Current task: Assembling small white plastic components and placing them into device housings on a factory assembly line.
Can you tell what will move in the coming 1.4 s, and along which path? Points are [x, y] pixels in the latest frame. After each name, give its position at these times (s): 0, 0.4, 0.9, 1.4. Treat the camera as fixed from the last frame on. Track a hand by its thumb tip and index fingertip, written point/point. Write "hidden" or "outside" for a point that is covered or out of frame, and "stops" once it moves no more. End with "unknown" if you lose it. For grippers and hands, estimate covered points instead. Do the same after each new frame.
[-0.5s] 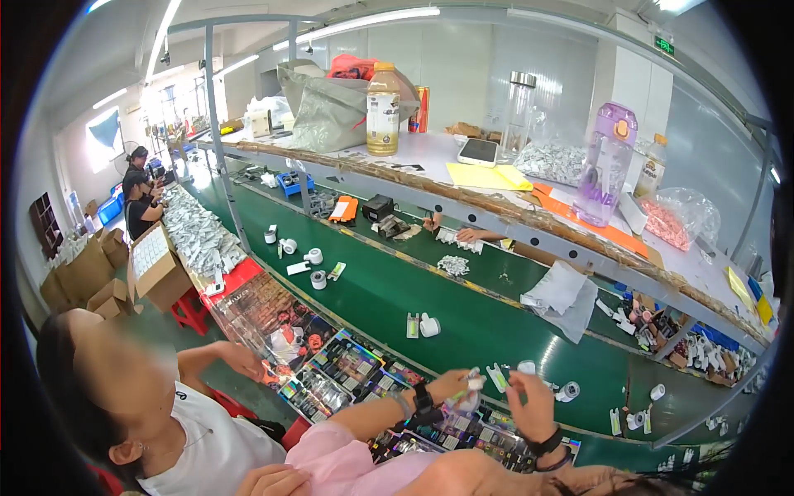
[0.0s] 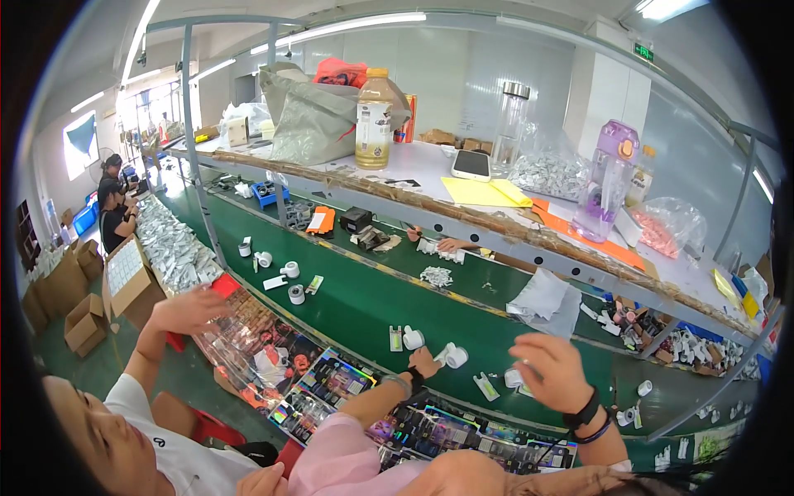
left hand: [439, 360]/[426, 353] [328, 92]/[337, 91] [333, 113]/[329, 96] [291, 100]/[286, 89]
right hand: [518, 369]/[514, 354] [556, 285]/[572, 250] [549, 284]/[572, 253] [554, 286]/[576, 255]

